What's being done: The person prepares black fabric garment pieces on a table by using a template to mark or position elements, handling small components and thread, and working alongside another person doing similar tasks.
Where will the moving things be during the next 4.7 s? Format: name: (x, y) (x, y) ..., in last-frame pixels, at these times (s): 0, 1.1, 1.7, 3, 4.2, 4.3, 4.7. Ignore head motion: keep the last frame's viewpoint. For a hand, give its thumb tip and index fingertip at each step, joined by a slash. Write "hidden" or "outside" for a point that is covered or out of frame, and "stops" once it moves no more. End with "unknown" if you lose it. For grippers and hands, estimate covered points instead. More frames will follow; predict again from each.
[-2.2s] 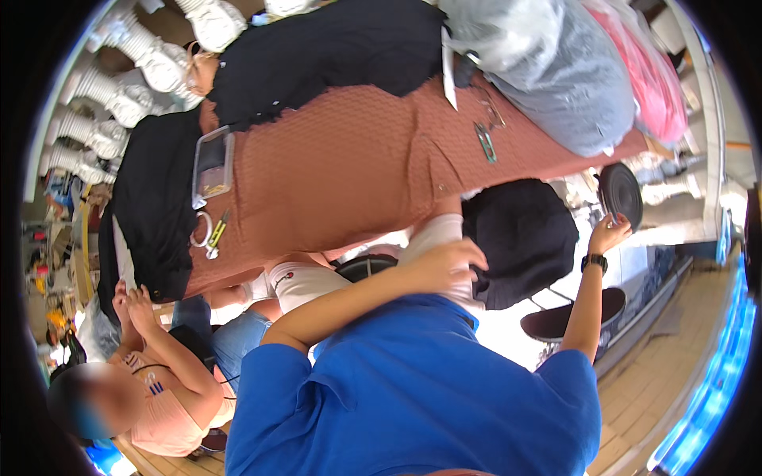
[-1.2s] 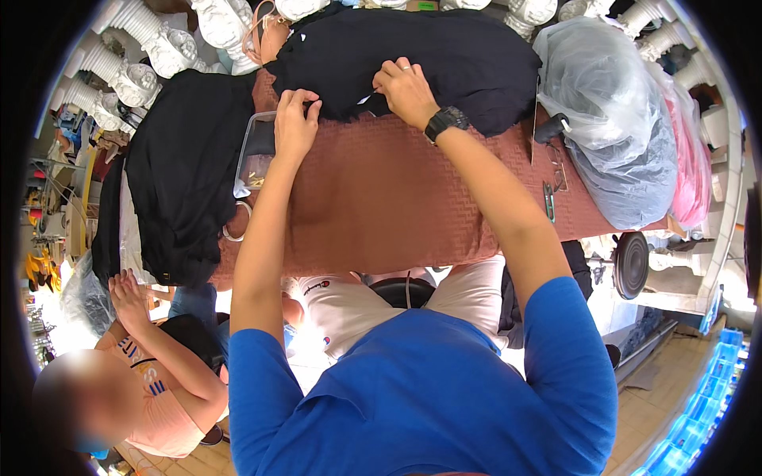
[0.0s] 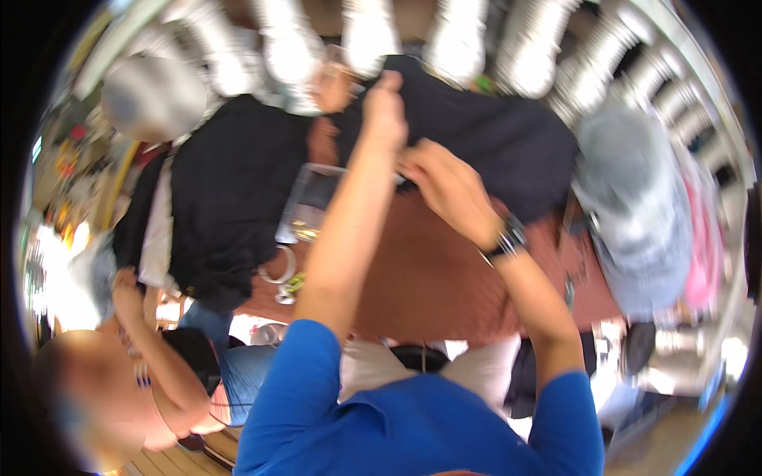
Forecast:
black garment panel: (464, 137) (470, 330) (463, 265) (448, 311) (449, 299) (448, 302) (448, 308)
left hand: (395, 67)/(408, 70) (395, 298)/(379, 225) (351, 320)/(340, 311) (393, 233)/(389, 220) (373, 198)/(381, 181) (380, 203)/(382, 185) (411, 215)/(400, 186)
right hand: (413, 171)/(414, 164) (628, 350)/(635, 314) (535, 317)/(544, 316) (506, 222)/(520, 220) (482, 225)/(495, 206) (479, 226)/(491, 207) (484, 229)/(500, 206)

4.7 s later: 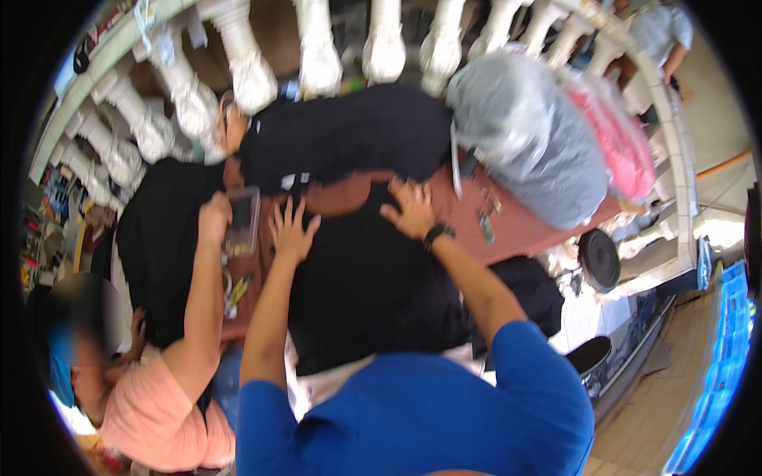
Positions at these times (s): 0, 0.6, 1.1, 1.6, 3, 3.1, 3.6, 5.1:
white notched template: (455, 161) (455, 161) (455, 161) (455, 161) (455, 161) (455, 161) (455, 161) (350, 236)
left hand: (317, 221)/(302, 199) (316, 228)/(299, 210) (287, 235)/(282, 221) (272, 333)/(270, 337) (299, 221)/(295, 209) (291, 216)/(290, 203) (278, 210)/(276, 204) (353, 237)/(332, 219)
right hand: (384, 210)/(392, 186) (382, 211)/(388, 184) (395, 227)/(401, 200) (488, 260)/(488, 267) (381, 211)/(386, 191) (381, 211)/(387, 190) (382, 208)/(388, 186) (381, 231)/(380, 213)

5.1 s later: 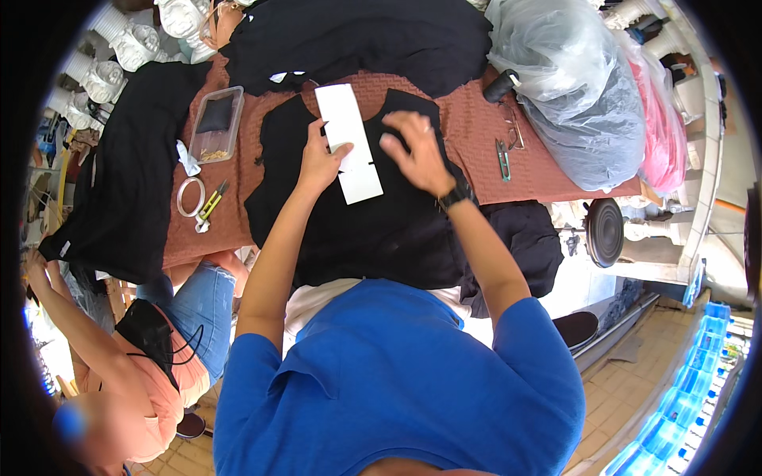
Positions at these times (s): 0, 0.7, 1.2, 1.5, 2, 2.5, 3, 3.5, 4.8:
white notched template: (349, 143) (381, 139) (381, 139) (380, 139) (381, 140) (381, 141) (379, 134) stops
left hand: (352, 145)/(331, 121) (377, 138)/(366, 118) (362, 167)/(355, 134) (380, 198)/(373, 159) (379, 193)/(375, 162) unknown
right hand: (386, 142)/(389, 121) (393, 112)/(401, 92) (392, 111)/(396, 93) stops

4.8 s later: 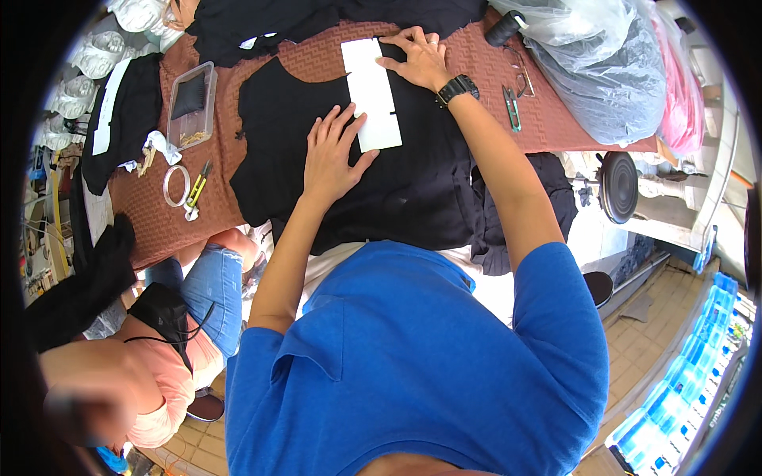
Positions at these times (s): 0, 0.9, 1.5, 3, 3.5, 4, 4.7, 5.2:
small gold metal tag: hidden hidden hidden hidden (191, 124) (343, 85) (398, 89) (400, 92)
right hand: (379, 64)/(383, 41) (379, 65)/(383, 42) (378, 65)/(385, 41) (208, 119)/(203, 120) (195, 118)/(184, 109) (361, 75)/(363, 56) (403, 93)/(419, 60) (404, 95)/(421, 60)

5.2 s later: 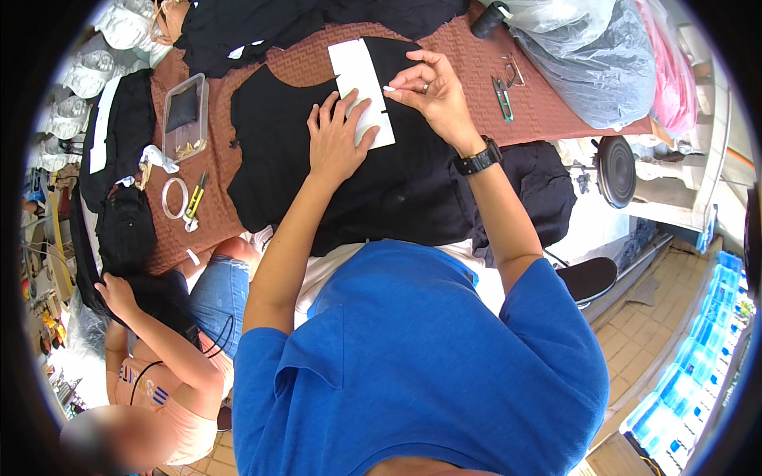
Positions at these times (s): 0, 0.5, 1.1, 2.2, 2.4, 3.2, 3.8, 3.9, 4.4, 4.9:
small gold metal tag: (389, 89) (389, 90) (386, 111) stops
small piece of tape: (505, 11) (505, 11) (505, 11) (505, 11) (505, 11) (501, 13) (458, 18) (398, 73) (387, 95) (386, 106)
right hand: (394, 93)/(408, 57) (393, 93)/(407, 57) (392, 108)/(394, 82) (395, 99)/(400, 78) (477, 29)/(488, 32) (499, 12)/(505, 19) (452, 30)/(464, 29) (410, 81)/(418, 70) (392, 98)/(396, 93) (387, 107)/(390, 102)

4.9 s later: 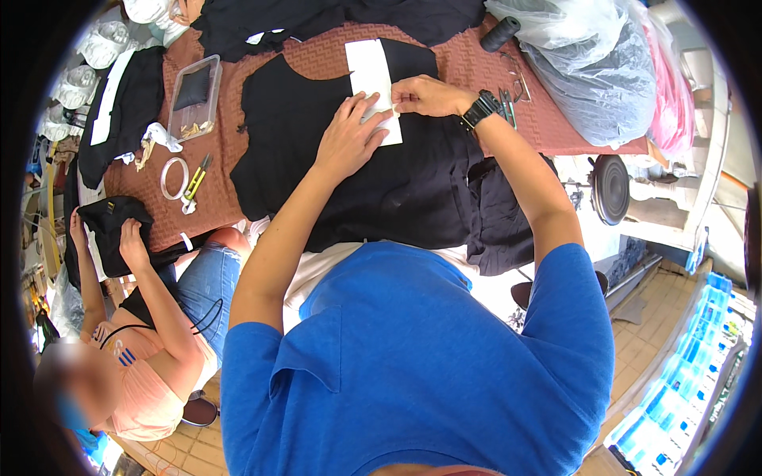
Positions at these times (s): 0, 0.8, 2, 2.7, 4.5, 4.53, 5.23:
white notched template: (374, 90) (374, 90) (374, 90) (373, 93) (469, 24) stops
left hand: (387, 132)/(388, 113) (386, 132)/(391, 112) (386, 131)/(390, 112) (380, 144)/(356, 119) (379, 118)/(396, 108) (378, 117)/(396, 108) (399, 135)/(400, 117)
right hand: (396, 109)/(399, 104) (396, 108)/(399, 103) (413, 122)/(407, 112) (409, 126)/(405, 114) (389, 169)/(392, 139) (387, 170)/(391, 139) (396, 106)/(404, 98)

